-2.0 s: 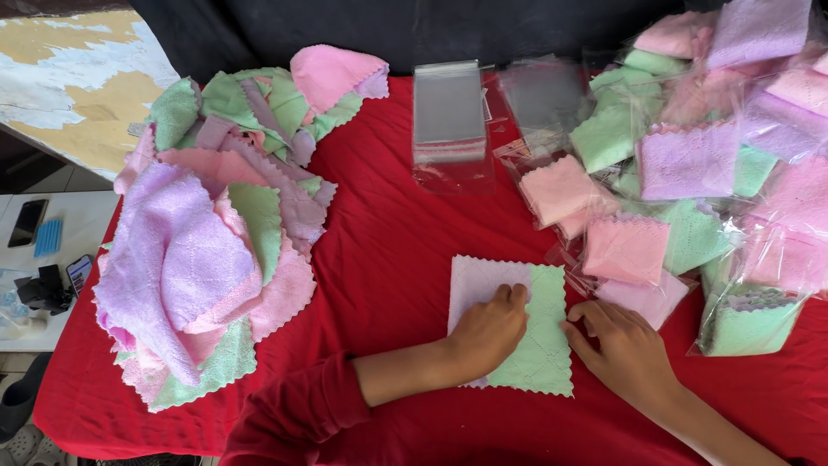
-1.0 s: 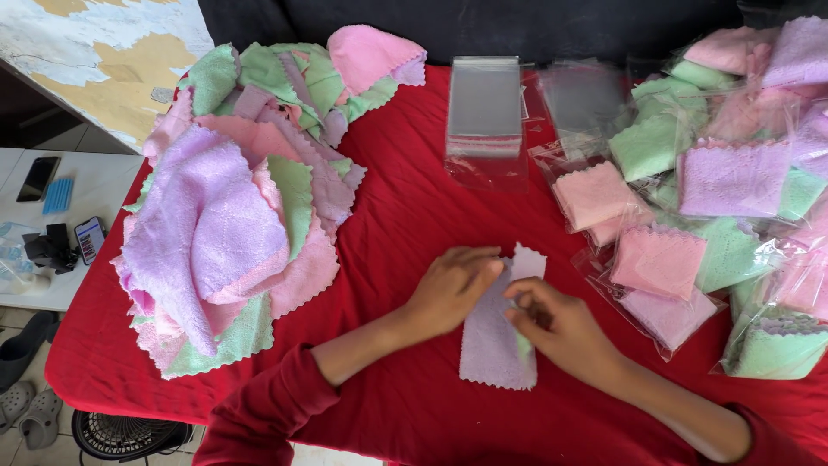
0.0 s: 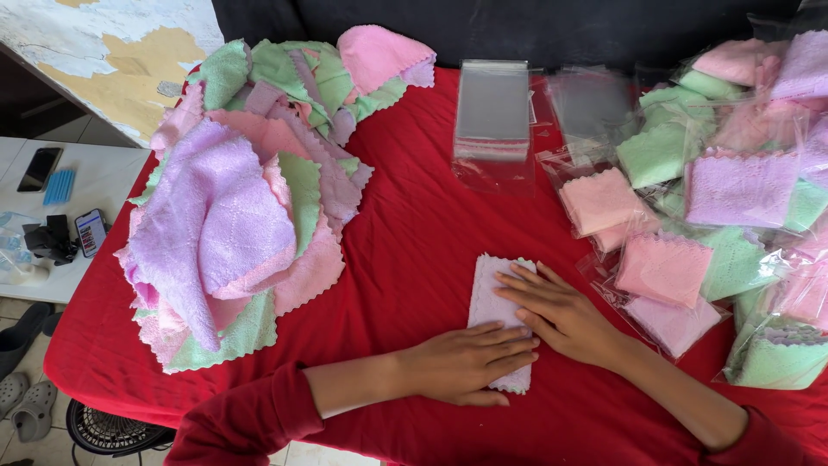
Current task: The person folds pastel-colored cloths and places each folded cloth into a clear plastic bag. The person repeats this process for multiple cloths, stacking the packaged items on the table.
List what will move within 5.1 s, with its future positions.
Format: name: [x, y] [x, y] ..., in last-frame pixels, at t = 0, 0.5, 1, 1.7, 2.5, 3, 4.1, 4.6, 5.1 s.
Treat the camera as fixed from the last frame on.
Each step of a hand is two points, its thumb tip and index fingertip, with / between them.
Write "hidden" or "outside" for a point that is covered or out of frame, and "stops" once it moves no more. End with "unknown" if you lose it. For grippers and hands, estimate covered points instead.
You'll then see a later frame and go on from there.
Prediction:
lavender and green cloth: [502, 322] [497, 324] [503, 327] [510, 294] [528, 304] [504, 305] [504, 305] [504, 305] [553, 273]
clear plastic bag: hidden hidden hidden hidden [589, 114] [483, 233] [493, 256] [501, 263] [499, 260]
left hand: [507, 404]/[535, 356] [497, 360]/[492, 373] [503, 295]/[509, 307] [521, 318]/[521, 302] [522, 317]/[540, 271] [469, 218]/[484, 195] [506, 266]/[494, 220] [483, 252]/[518, 262] [486, 267]/[504, 255]
right hand: [519, 315]/[495, 288] [553, 335]/[525, 316] [527, 372]/[512, 346] [524, 286]/[522, 293] [578, 117]/[576, 113] [489, 307]/[479, 284] [512, 285]/[494, 269] [507, 286]/[513, 266] [559, 275]/[546, 261]

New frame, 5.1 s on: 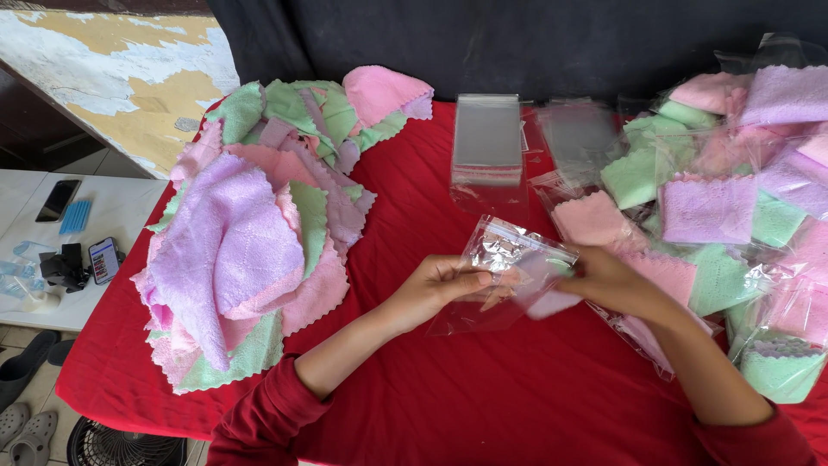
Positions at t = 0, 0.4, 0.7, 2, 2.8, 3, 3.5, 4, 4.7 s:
lavender and green cloth: [549, 285] [587, 261] [559, 280] [551, 285] [513, 260] [507, 263] [495, 255] [496, 257] [487, 233]
clear plastic bag: [498, 273] [507, 289] [493, 297] [477, 296] [463, 230] [475, 244] [479, 245] [510, 263] [513, 215]
left hand: [486, 280]/[502, 269] [503, 313]/[521, 254] [498, 310]/[519, 261] [472, 281]/[511, 264] [495, 274]/[491, 243] [515, 291]/[514, 266] [519, 299]/[501, 255] [521, 312]/[514, 264] [467, 247]/[461, 215]
right hand: [557, 290]/[544, 277] [601, 284]/[614, 254] [585, 296]/[572, 275] [556, 269]/[551, 261] [533, 269]/[535, 252] [527, 274]/[528, 255] [527, 276]/[527, 267] [524, 276]/[525, 273] [570, 258]/[620, 213]

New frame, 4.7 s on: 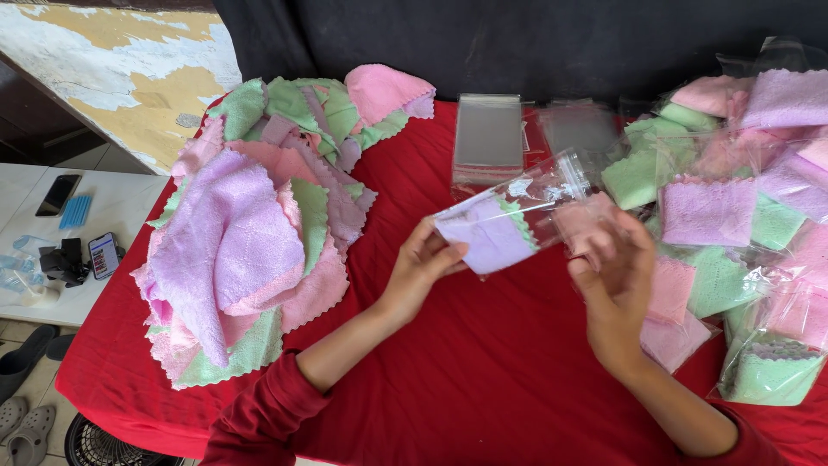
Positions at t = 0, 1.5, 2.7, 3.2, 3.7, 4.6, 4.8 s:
lavender and green cloth: [488, 233] [518, 259] [751, 148] stops
clear plastic bag: [514, 215] [512, 239] [751, 139] stops
pink and lavender cloth: [257, 251] [257, 251] [257, 251] [245, 240] [249, 220] [531, 244] [535, 211]
left hand: [467, 247]/[461, 215] [481, 254]/[482, 218] [512, 371]/[505, 310] [338, 232]/[287, 207] [220, 182]/[200, 178] [470, 268]/[471, 252] [450, 242]/[434, 224]
right hand: [571, 258]/[621, 213] [539, 266]/[549, 236] [517, 328]/[514, 283] [512, 333]/[502, 293] [513, 333]/[503, 291] [611, 209]/[615, 193] [628, 213]/[639, 192]

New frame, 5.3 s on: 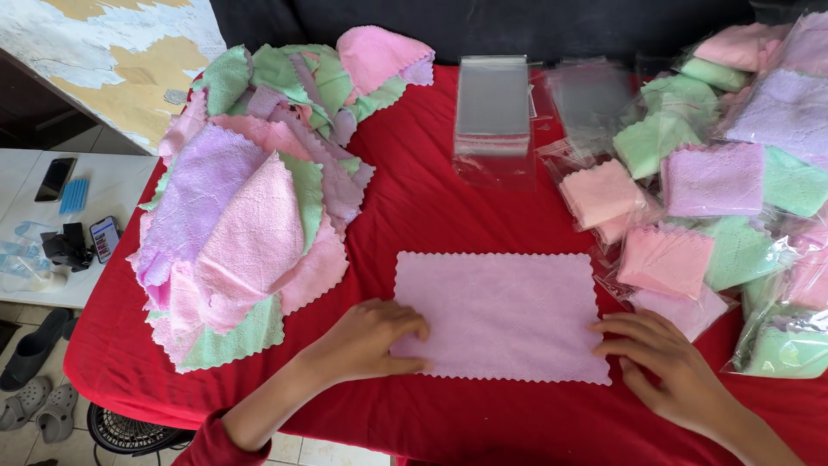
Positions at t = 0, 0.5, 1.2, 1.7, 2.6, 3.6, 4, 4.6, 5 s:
pink and lavender cloth: [499, 316] [493, 316] [503, 318] [534, 316] [539, 317] [508, 321] [503, 317] [501, 317] [504, 299]
left hand: [428, 366]/[420, 344] [467, 315]/[469, 265] [446, 289]/[434, 278] [521, 303]/[542, 265] [532, 371]/[532, 283] [488, 264]/[479, 250] [526, 399]/[558, 365] [507, 361]/[506, 362] [476, 267]/[500, 289]
right hand: [623, 363]/[597, 357] [513, 317]/[510, 273] [542, 320]/[545, 277] [590, 344]/[581, 313] [578, 342]/[594, 350] [512, 305]/[502, 267] [506, 307]/[494, 264] [541, 350]/[510, 319] [527, 329]/[518, 323]

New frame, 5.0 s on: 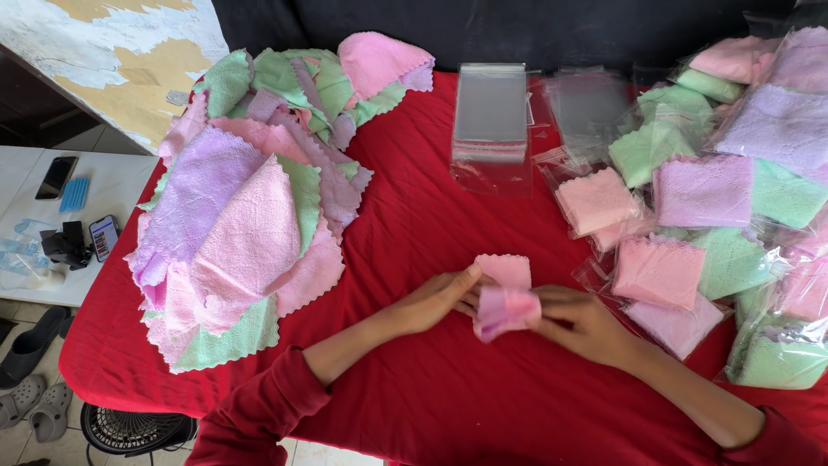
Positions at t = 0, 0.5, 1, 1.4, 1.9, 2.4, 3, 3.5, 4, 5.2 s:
pink and lavender cloth: [505, 298] [504, 282] [500, 278] [499, 282] [497, 279] [495, 280] [495, 280] [495, 280] [495, 280] [617, 227]
clear plastic bag: hidden hidden hidden [582, 104] [545, 141] [487, 247] [499, 255] [512, 256] [501, 237] [497, 239]
left hand: [478, 265]/[501, 288] [490, 268]/[485, 247] [504, 288]/[520, 263] [496, 298]/[530, 273] [495, 292]/[513, 261] [475, 242]/[494, 242] [474, 233]/[497, 231] [474, 262]/[502, 233] [480, 237]/[498, 231] [472, 255]/[483, 217]
right hand: [527, 327]/[519, 322] [527, 278]/[528, 282] [533, 263]/[526, 259] [563, 122]/[573, 115] [538, 133]/[531, 123] [494, 294]/[486, 273] [534, 243]/[534, 241] [527, 289]/[535, 240] [533, 281]/[515, 245] [636, 249]/[648, 225]

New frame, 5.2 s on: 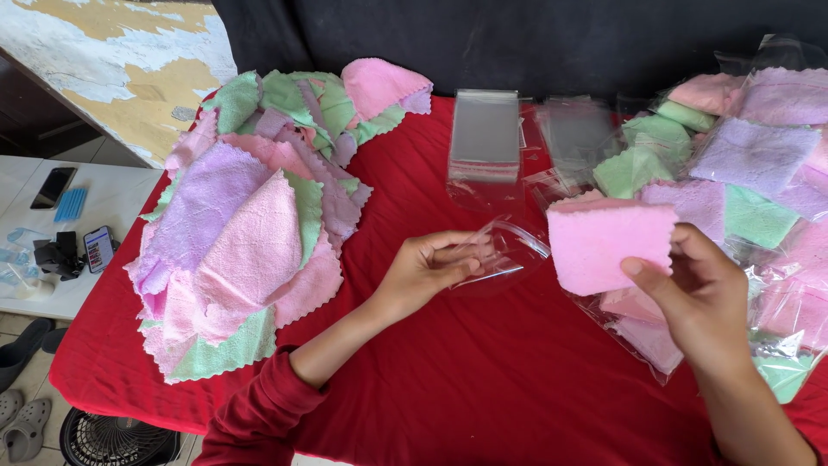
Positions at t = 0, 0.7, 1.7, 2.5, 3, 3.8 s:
pink and lavender cloth: [609, 245] [545, 281] [518, 296] [510, 309] [500, 264] [508, 254]
clear plastic bag: [498, 254] [496, 319] [494, 313] [445, 328] [471, 245] [506, 249]
left hand: [475, 269]/[485, 234] [493, 310]/[519, 277] [497, 304]/[506, 271] [446, 250]/[490, 270] [498, 289]/[494, 252] [508, 297]/[503, 266]
right hand: [627, 265]/[637, 244] [575, 296]/[573, 273] [552, 304]/[539, 273] [541, 301]/[535, 286] [525, 280]/[522, 262] [528, 280]/[532, 270]

